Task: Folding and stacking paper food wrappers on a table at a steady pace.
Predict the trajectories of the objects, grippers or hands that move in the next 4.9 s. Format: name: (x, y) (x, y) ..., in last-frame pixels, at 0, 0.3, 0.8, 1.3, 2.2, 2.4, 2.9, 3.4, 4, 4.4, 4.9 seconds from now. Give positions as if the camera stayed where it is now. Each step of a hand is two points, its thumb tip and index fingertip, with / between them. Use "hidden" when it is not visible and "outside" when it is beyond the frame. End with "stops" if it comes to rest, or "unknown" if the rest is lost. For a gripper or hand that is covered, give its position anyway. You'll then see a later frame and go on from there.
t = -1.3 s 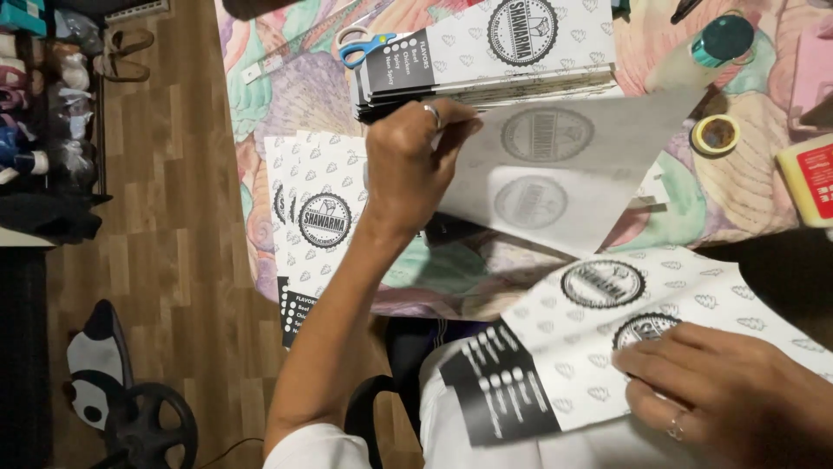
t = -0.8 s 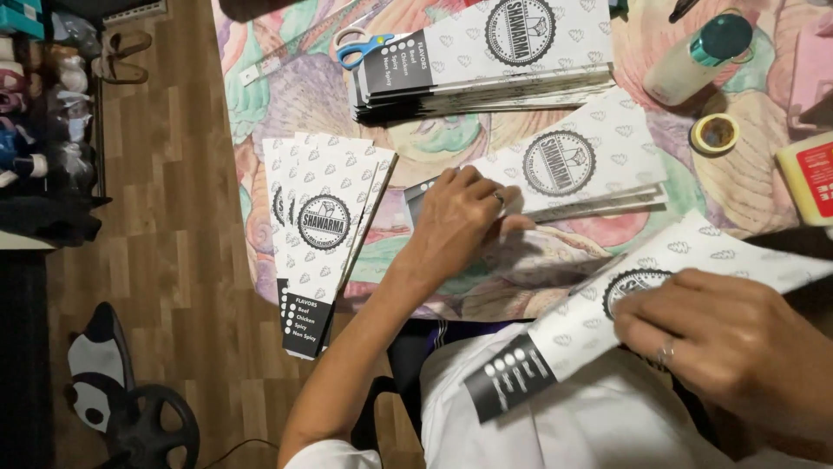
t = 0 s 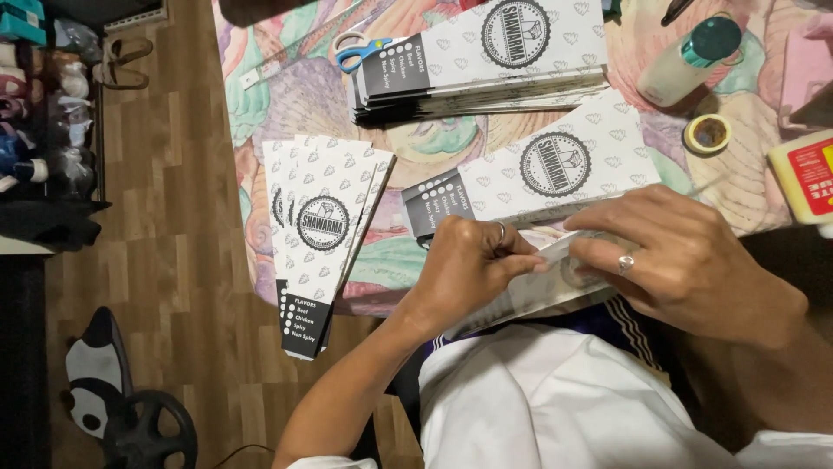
folded shawarma paper wrappers: (566, 276) (565, 272) (648, 365) (594, 281) (572, 272) (569, 273) (667, 373) (601, 125) (550, 155) (560, 159) (562, 161)
white shawarma paper wrapper: hidden hidden (550, 120) (537, 163) (537, 163) (537, 163) (537, 163) hidden hidden hidden hidden
left hand: (549, 266)/(534, 264) (551, 258)/(532, 260) (466, 129)/(467, 129) (540, 233)/(528, 214) (551, 255)/(541, 251) (554, 255)/(535, 257) (464, 132)/(469, 129) (458, 188)/(453, 166) (506, 247)/(481, 129) (492, 223)/(488, 142) (499, 224)/(493, 155)
right hand: (575, 266)/(576, 247) (569, 263)/(584, 245) (665, 429)/(656, 412) (600, 269)/(602, 261) (578, 255)/(581, 230) (576, 252)/(585, 239) (717, 387)/(712, 394) (624, 177)/(580, 133) (549, 230)/(512, 162) (548, 219)/(506, 146) (534, 214)/(522, 172)

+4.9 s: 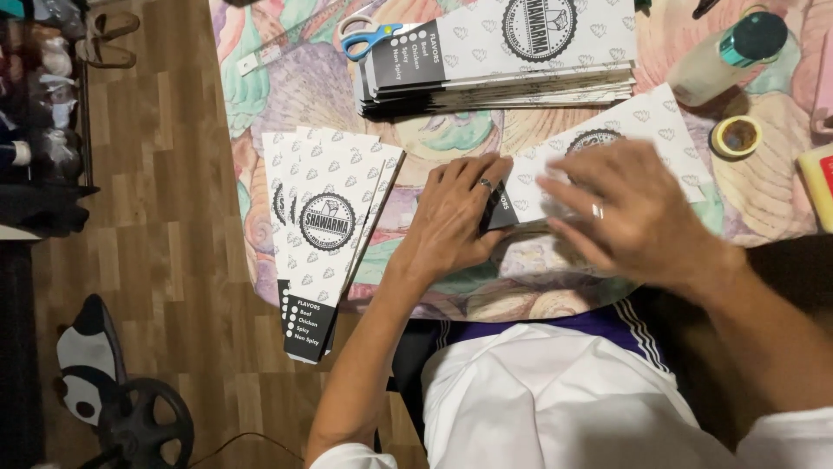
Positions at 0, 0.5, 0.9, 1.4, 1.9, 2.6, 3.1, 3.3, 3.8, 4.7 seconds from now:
folded shawarma paper wrappers: (579, 167) (586, 162) (585, 163) (583, 165) (584, 164) (585, 159) (594, 171) (592, 172) (591, 175) (557, 183)
left hand: (510, 230)/(506, 159) (516, 222)/(512, 161) (516, 223)/(514, 163) (511, 220)/(512, 163) (511, 218)/(514, 162) (506, 225)/(509, 164) (521, 228)/(522, 170) (520, 228)/(521, 169) (516, 223)/(520, 170) (508, 239)/(511, 152)
right hand: (550, 224)/(541, 181) (515, 278)/(509, 235) (568, 253)/(587, 213) (560, 250)/(566, 232) (528, 256)/(531, 222) (522, 256)/(522, 225) (516, 262)/(526, 228) (567, 242)/(588, 220) (634, 202)/(627, 176) (581, 238)/(547, 148)

